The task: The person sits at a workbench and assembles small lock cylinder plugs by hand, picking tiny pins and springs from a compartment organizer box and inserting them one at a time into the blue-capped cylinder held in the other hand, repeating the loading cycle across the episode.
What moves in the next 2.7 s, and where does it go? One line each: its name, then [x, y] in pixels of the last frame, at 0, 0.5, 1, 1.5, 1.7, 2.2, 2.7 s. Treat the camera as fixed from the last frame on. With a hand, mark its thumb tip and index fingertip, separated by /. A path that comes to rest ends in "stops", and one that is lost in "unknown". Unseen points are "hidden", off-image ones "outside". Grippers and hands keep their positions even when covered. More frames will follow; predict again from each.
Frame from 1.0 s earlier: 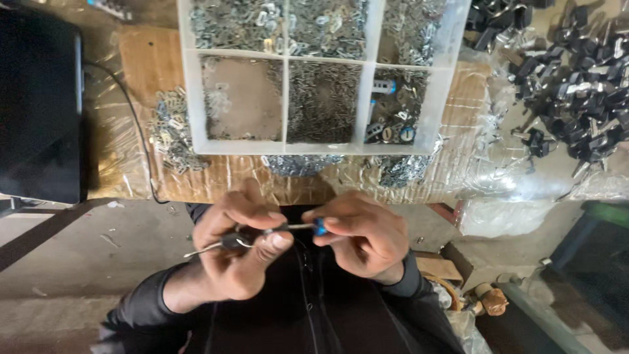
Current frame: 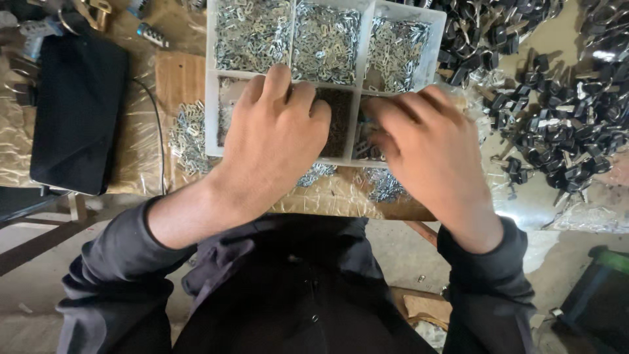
blue-capped lock cylinder plug: [364, 173] [392, 139] hidden hidden hidden hidden hidden
blue-capped lock cylinder plug: [390, 109] [401, 106] [369, 112] [366, 112] [368, 103] [359, 131] [361, 128]
left hand: [300, 124]/[298, 120] [314, 121]/[310, 121] [321, 126]/[321, 116] [329, 121]/[319, 120] [335, 119]/[334, 111] [345, 123]/[327, 111] [345, 128]/[322, 114]
right hand: [379, 128]/[374, 113] [407, 119]/[412, 112] [376, 119]/[378, 107] [380, 112]/[373, 95] [367, 122]/[375, 93] [355, 140]/[367, 118] [352, 148]/[368, 116]

